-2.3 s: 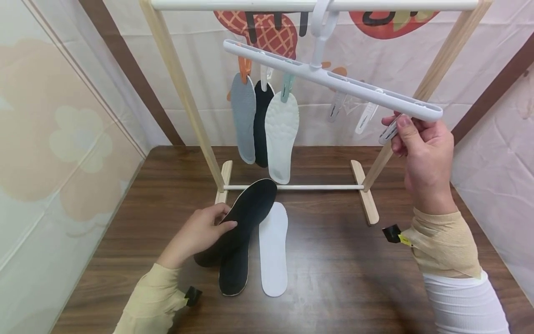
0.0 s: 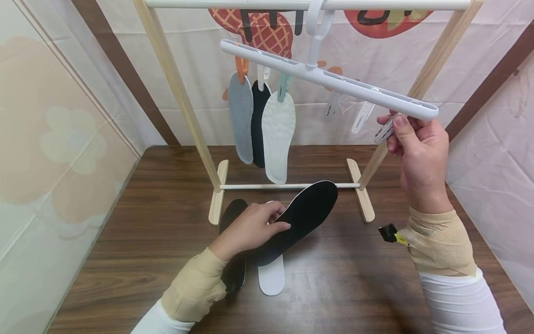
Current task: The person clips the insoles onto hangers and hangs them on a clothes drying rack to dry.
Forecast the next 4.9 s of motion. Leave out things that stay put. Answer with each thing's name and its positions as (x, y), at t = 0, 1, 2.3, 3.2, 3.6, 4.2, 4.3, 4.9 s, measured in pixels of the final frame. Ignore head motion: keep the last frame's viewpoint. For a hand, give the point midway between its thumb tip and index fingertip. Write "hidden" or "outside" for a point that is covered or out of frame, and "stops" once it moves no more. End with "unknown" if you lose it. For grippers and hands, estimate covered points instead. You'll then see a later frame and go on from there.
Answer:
black insole: (296, 221) (315, 214) (335, 201) (341, 196) (344, 195) (346, 191) stops
left hand: (276, 223) (295, 217) (312, 206) (317, 201) (320, 200) (322, 197) stops

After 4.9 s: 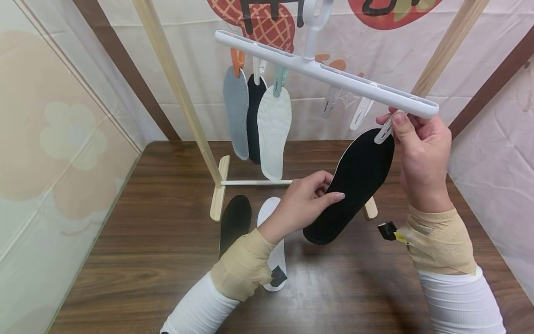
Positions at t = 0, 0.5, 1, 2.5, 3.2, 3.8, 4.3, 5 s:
black insole: (353, 186) (352, 186) (353, 188) (360, 181) (362, 172) (373, 164) (380, 164) (381, 160)
left hand: (328, 193) (329, 194) (328, 196) (332, 193) (321, 192) (304, 195) (277, 194) (254, 201)
right hand: (380, 111) (380, 110) (380, 112) (383, 106) (379, 113) (387, 111) (393, 113) (396, 115)

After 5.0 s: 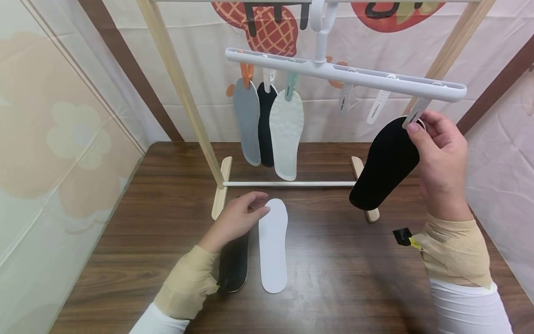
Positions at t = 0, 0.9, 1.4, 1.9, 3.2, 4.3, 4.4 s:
black insole: (236, 250) (236, 250) (236, 250) (238, 246) (238, 244) (241, 236) (242, 236)
left hand: (257, 202) (233, 216) (222, 221) (218, 227) (219, 236) (224, 228) (225, 227)
right hand: (400, 118) (427, 120) (427, 123) (408, 128) (391, 134) (377, 121) (376, 119)

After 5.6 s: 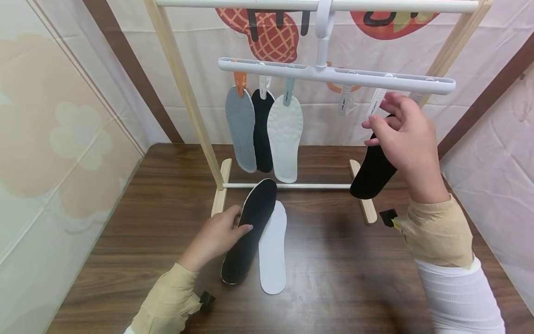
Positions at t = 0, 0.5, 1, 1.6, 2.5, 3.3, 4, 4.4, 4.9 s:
black insole: (249, 232) (254, 233) (258, 234) (265, 233) (274, 230) (283, 226) (289, 224) stops
left hand: (235, 225) (239, 226) (243, 227) (249, 228) (257, 225) (263, 223) (270, 222) (272, 222) (275, 222)
right hand: (366, 104) (364, 96) (356, 97) (351, 96) (350, 103) stops

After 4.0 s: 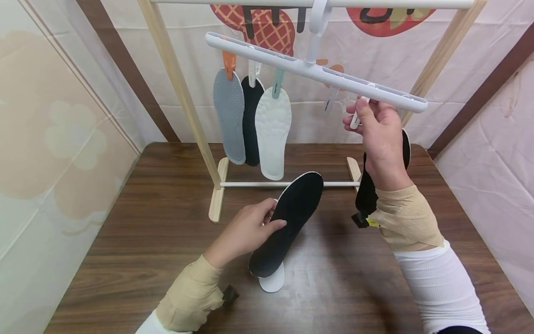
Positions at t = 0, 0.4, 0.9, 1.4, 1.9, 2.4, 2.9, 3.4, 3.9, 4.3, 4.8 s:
black insole: (287, 224) (289, 224) (290, 224) (294, 221) (300, 218) (306, 214) (311, 210) (317, 205) (320, 203) (324, 202) (328, 198)
left hand: (267, 222) (269, 222) (272, 222) (276, 219) (281, 216) (286, 213) (289, 210) (294, 206) (299, 203) (301, 202) (305, 199)

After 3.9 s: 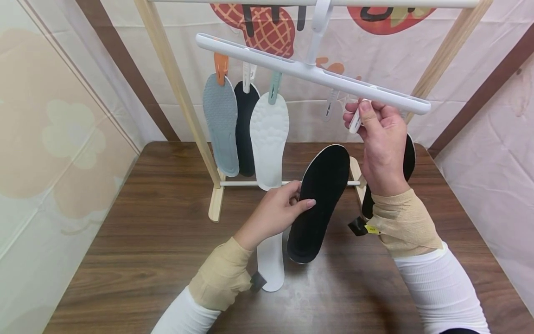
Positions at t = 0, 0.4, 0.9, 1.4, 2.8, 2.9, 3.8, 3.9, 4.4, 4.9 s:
black insole: (319, 203) (322, 202) (326, 199) (330, 194) (333, 186) (333, 185) (336, 183) stops
left hand: (298, 203) (300, 202) (304, 199) (309, 194) (312, 186) (312, 185) (316, 182) stops

